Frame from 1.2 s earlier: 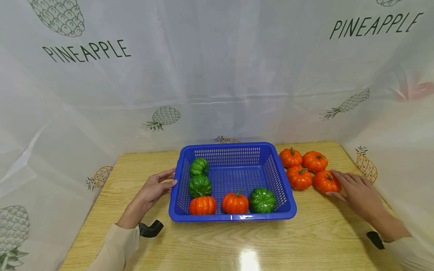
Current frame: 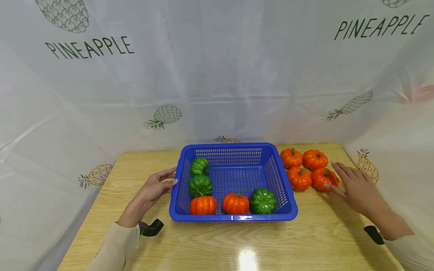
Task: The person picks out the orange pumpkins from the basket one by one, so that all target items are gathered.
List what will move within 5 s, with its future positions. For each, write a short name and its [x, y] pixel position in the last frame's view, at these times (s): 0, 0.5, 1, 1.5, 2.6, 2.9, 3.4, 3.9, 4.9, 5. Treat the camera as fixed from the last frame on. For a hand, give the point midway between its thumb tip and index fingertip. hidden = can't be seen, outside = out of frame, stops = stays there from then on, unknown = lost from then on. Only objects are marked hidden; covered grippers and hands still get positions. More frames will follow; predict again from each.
orange toy pumpkin: [236, 204] [236, 204] [236, 204] [236, 204] [234, 204] [233, 204] [232, 200] [230, 193] [266, 177] [271, 176]
right hand: [333, 176] [315, 165] [270, 174] [244, 187] [233, 203] [230, 205] [231, 202] [229, 196] [267, 178] [275, 178]

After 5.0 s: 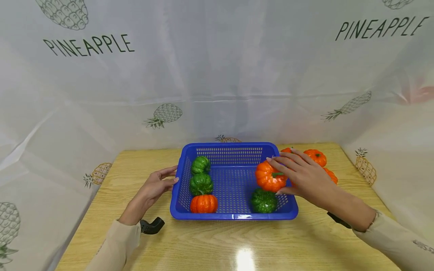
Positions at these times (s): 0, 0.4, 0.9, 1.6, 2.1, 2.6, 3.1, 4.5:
orange toy pumpkin: [271, 176] [294, 173] [316, 179] [318, 193] [315, 200] [312, 202] [311, 202] [308, 195]
right hand: [275, 178] [300, 176] [323, 181] [323, 196] [318, 202] [316, 205] [316, 206] [320, 192]

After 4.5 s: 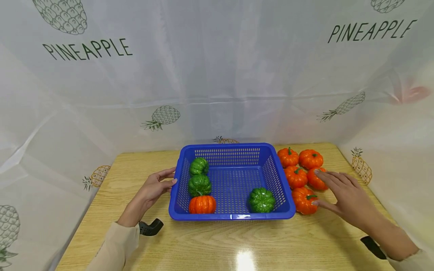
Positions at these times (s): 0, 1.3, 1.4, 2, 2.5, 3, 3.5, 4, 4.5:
orange toy pumpkin: [202, 205] [202, 205] [202, 205] [202, 205] [202, 205] [201, 205] [208, 205] [216, 203] [217, 202]
right hand: [317, 191] [234, 188] [230, 189] [213, 197] [210, 202] [208, 208] [214, 206] [221, 205] [219, 204]

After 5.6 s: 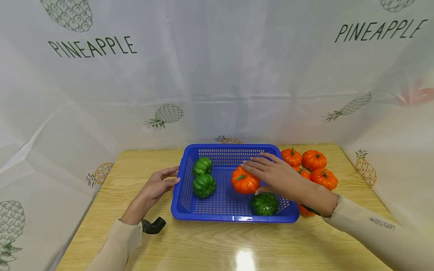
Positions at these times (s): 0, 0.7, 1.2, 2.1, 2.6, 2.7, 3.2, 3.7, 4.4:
orange toy pumpkin: [245, 181] [270, 173] [289, 170] [330, 182] [340, 189] [341, 192] [339, 198] [337, 200] [335, 199]
right hand: [251, 182] [275, 176] [297, 172] [342, 186] [352, 194] [352, 196] [348, 203] [345, 205] [343, 203]

